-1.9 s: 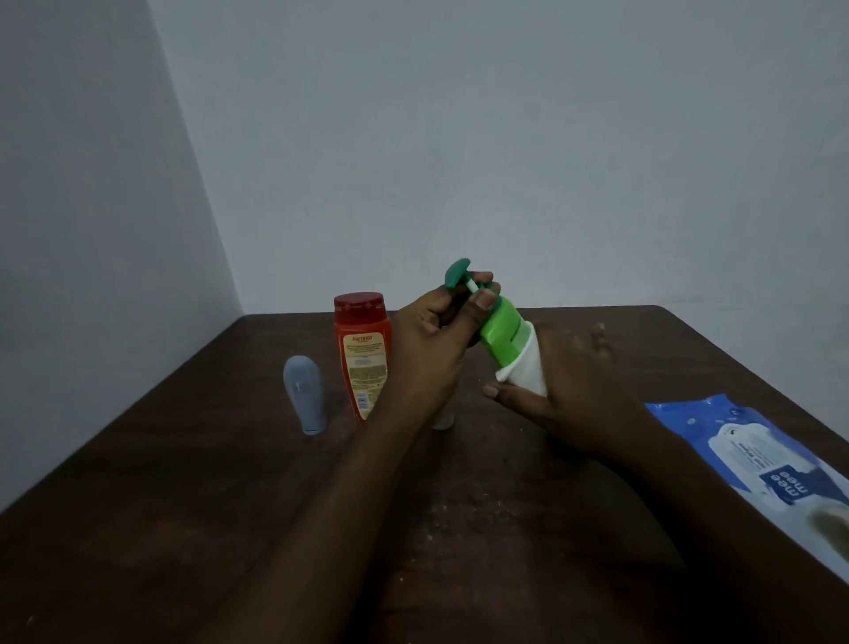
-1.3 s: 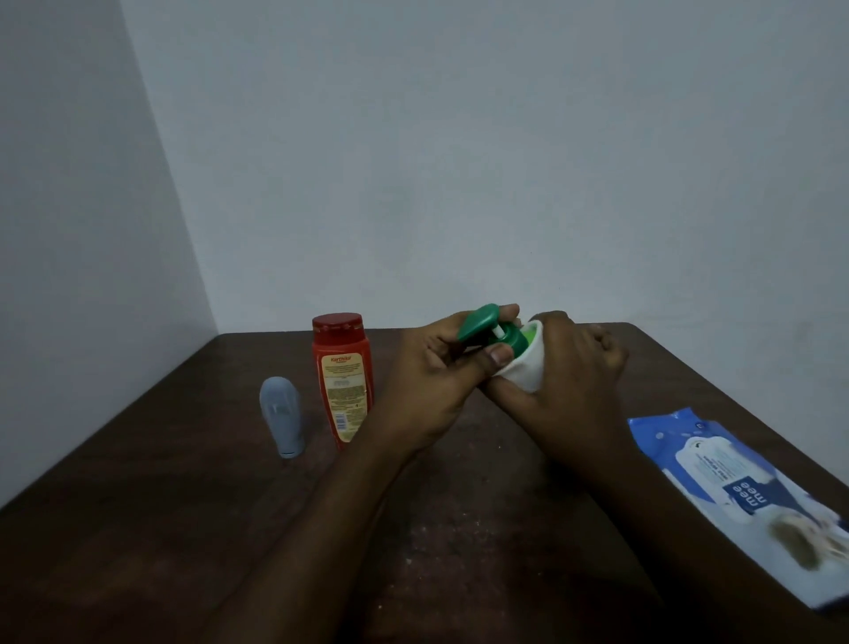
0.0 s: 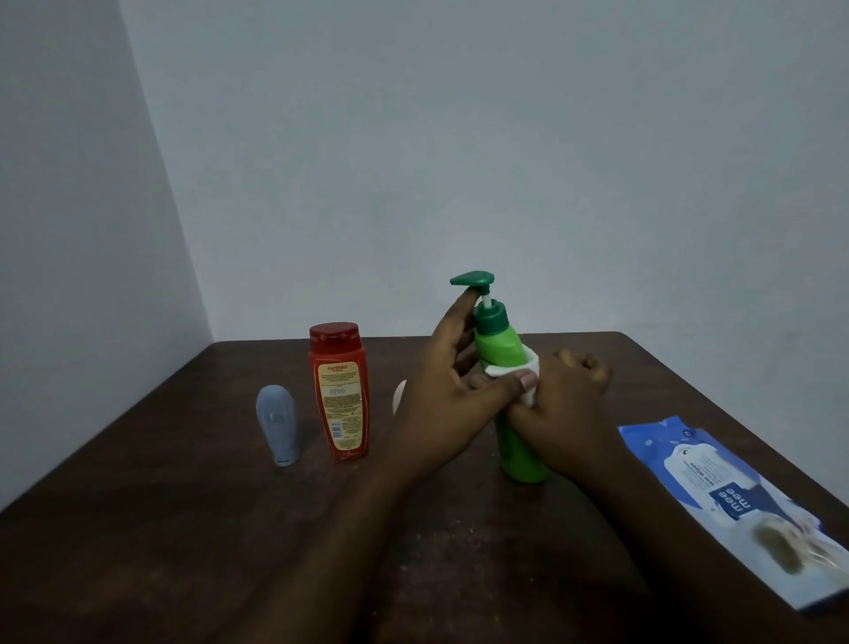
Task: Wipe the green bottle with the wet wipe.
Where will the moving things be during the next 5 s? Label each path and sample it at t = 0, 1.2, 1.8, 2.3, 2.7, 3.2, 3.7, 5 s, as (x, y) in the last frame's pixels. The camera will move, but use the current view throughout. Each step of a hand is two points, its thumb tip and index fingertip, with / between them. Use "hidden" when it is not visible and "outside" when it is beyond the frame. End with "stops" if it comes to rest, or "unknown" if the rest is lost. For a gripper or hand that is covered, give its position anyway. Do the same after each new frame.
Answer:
green pump shampoo bottle: (511, 392) (481, 381) (470, 383) (484, 391) (468, 388) (484, 392) (498, 402) (490, 398)
white wet wipe: (520, 373) (501, 422) (493, 432) (490, 394) (479, 411) (498, 389) (511, 378) (509, 393)
left hand: (526, 379)/(481, 289) (442, 321)/(437, 299) (440, 318)/(437, 293) (476, 325)/(460, 291) (433, 315)/(428, 292) (445, 324)/(454, 296) (489, 356)/(480, 299) (476, 348)/(473, 293)
right hand: (493, 379)/(503, 386) (508, 409)/(517, 395) (501, 416)/(505, 395) (493, 374)/(502, 348) (478, 398)/(480, 371) (496, 377)/(497, 350) (507, 361)/(514, 331) (513, 368)/(507, 342)

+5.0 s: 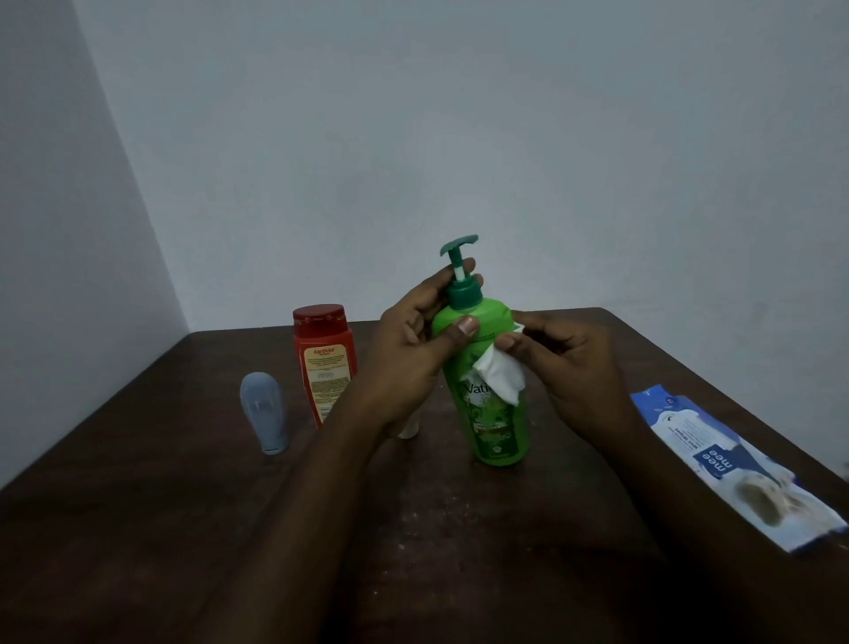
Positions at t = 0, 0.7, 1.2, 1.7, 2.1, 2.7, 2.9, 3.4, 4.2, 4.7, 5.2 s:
green pump shampoo bottle: (483, 374) (479, 379) (479, 353) (481, 359) (490, 362) (473, 360) (466, 375) (471, 396) (485, 408) (494, 412) (490, 404)
white wet wipe: (501, 369) (485, 376) (484, 379) (494, 365) (516, 384) (502, 369) (478, 381) (467, 379) (457, 359) (486, 411) (526, 483)
left hand: (467, 324)/(462, 269) (462, 298)/(442, 276) (446, 318)/(438, 286) (451, 324)/(445, 293) (445, 316)/(437, 282) (414, 296)/(409, 275) (405, 286)/(407, 270) (414, 290)/(428, 271) (426, 297)/(437, 279) (429, 291)/(446, 271) (420, 290)/(434, 271)
right hand: (504, 344)/(498, 318) (477, 355)/(490, 311) (475, 376)/(485, 347) (464, 383)/(478, 306) (467, 406)/(479, 356) (481, 377)/(479, 325) (492, 376)/(460, 322) (478, 369)/(460, 334) (465, 345)/(439, 331) (510, 415)/(472, 384) (550, 474)/(510, 457)

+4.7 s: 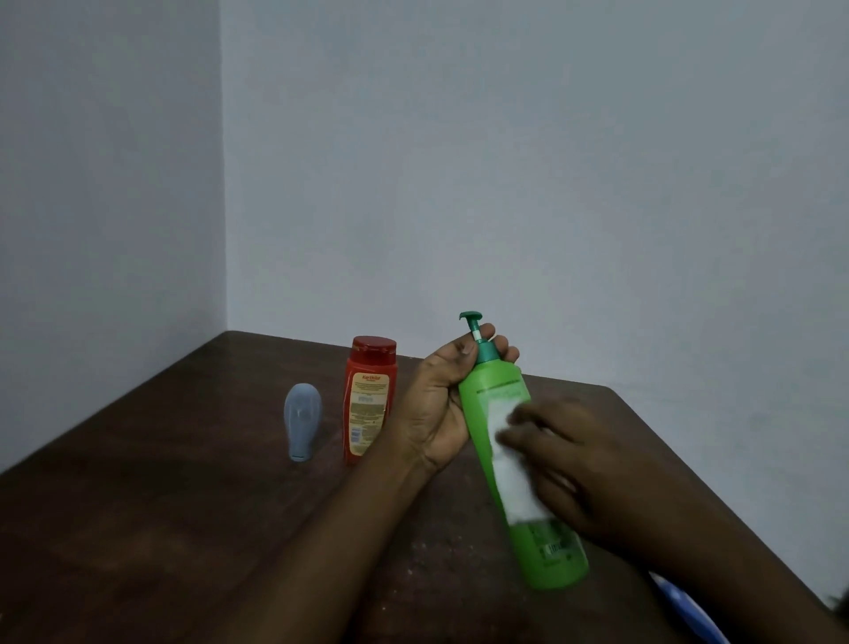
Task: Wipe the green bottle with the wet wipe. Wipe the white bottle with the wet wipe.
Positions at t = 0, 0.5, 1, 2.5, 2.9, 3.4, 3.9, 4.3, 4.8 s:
green pump shampoo bottle: (516, 465) (511, 457) (507, 437) (523, 426) (528, 394) (529, 409) (515, 406) (510, 397) (510, 397)
white wet wipe: (515, 462) (542, 533) (503, 492) (551, 520) (598, 524) (620, 532) (611, 532) (604, 531) (601, 530)
left hand: (481, 348)/(497, 334) (472, 345)/(486, 331) (465, 339)/(477, 326) (495, 334)/(488, 311) (566, 318)/(550, 294) (561, 333)/(542, 327) (546, 339)/(521, 331) (494, 364)/(456, 350) (438, 471)/(407, 475)
right hand: (535, 470)/(506, 436) (565, 528)/(530, 507) (523, 526)/(507, 470) (555, 518)/(530, 528) (610, 536)/(595, 531) (626, 543)/(627, 532) (620, 544)/(615, 526) (616, 543)/(602, 520) (611, 545)/(609, 514)

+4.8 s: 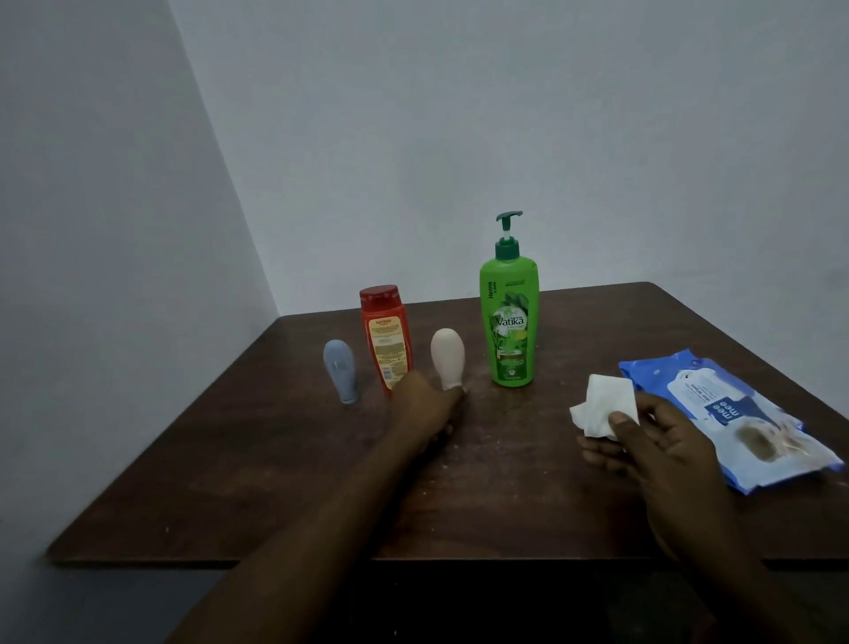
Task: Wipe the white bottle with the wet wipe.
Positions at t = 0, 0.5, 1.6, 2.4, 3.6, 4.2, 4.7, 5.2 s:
white wet wipe: (606, 405) (603, 409) (558, 319) (514, 186) (434, 326) (436, 313) (468, 277) (469, 280)
small white squeeze bottle: (448, 359) (459, 356) (467, 322) (463, 326) (422, 302) (422, 308) (440, 306) (444, 304)
left hand: (462, 388)/(438, 396) (468, 390)/(446, 376) (502, 355)/(488, 326) (458, 342)/(466, 313) (438, 263)/(455, 251) (440, 266)/(457, 256) (454, 277)/(476, 262) (458, 274)/(465, 261)
right hand: (614, 415)/(615, 391) (613, 417)/(611, 395) (566, 320)/(551, 321) (530, 181)/(524, 166) (457, 334)/(441, 327) (454, 327)/(437, 313) (486, 293)/(479, 271) (490, 288)/(476, 272)

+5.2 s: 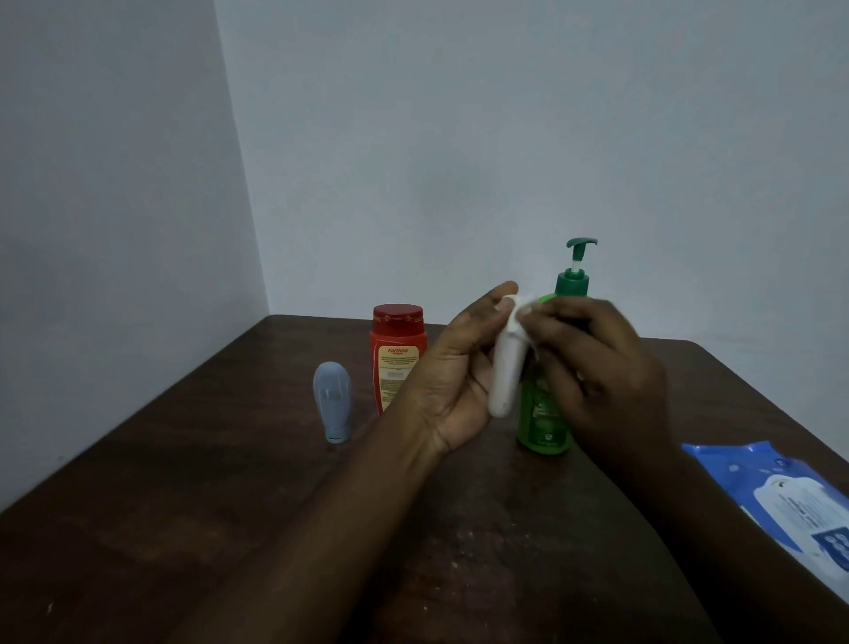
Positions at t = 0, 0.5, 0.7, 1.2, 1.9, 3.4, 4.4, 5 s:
white wet wipe: (525, 319) (493, 349) (511, 326) (498, 356) (485, 358) (464, 377) (473, 365) (472, 372)
small white squeeze bottle: (508, 356) (494, 341) (505, 349) (485, 352) (490, 348) (467, 337) (482, 342) (484, 329)
left hand: (512, 309)/(521, 292) (485, 299)/(494, 280) (498, 307)/(512, 288) (490, 303)/(497, 290) (492, 307)/(501, 290) (471, 293)/(482, 284) (481, 298)/(504, 296) (481, 296)/(505, 302)
right hand: (554, 334)/(537, 310) (518, 365)/(496, 349) (542, 349)/(520, 321) (525, 362)/(501, 350) (511, 365)/(491, 351) (489, 391)/(470, 376) (495, 373)/(481, 360) (495, 379)/(481, 368)

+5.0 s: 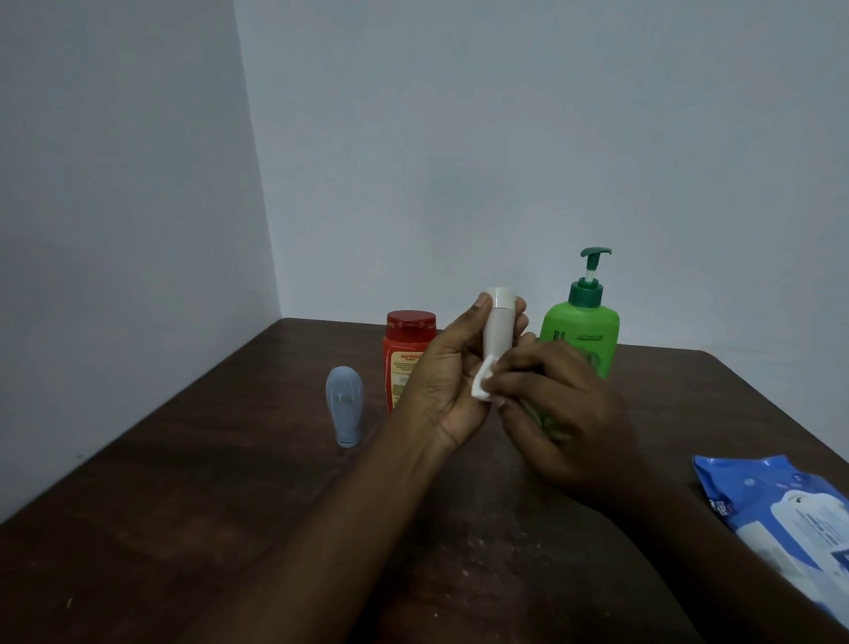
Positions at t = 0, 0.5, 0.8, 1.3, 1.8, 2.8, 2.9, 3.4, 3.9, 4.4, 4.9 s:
white wet wipe: (486, 380) (552, 326) (557, 320) (566, 314) (573, 313) (609, 342) (621, 354) (592, 344) (620, 374) (590, 338) (584, 324)
small white squeeze bottle: (497, 337) (531, 368) (539, 375) (535, 359) (553, 360) (556, 347) (562, 355) (558, 350) (581, 364) (535, 322) (530, 337)
left hand: (495, 304)/(518, 310) (525, 321)/(552, 312) (536, 335)/(552, 314) (531, 326)/(559, 293) (570, 342)/(576, 331) (542, 360)/(544, 319) (548, 366)/(552, 326) (545, 365)/(553, 325) (548, 360)/(562, 337) (539, 338)/(525, 294) (557, 350)/(527, 330)
right hand: (508, 387)/(494, 376) (577, 338)/(568, 322) (580, 335)/(572, 318) (583, 332)/(580, 317) (587, 332)/(586, 317) (592, 320)/(583, 317) (597, 323)/(582, 320) (594, 326)/(587, 337) (593, 342)/(581, 349) (600, 319)/(586, 309) (600, 316)/(584, 304)

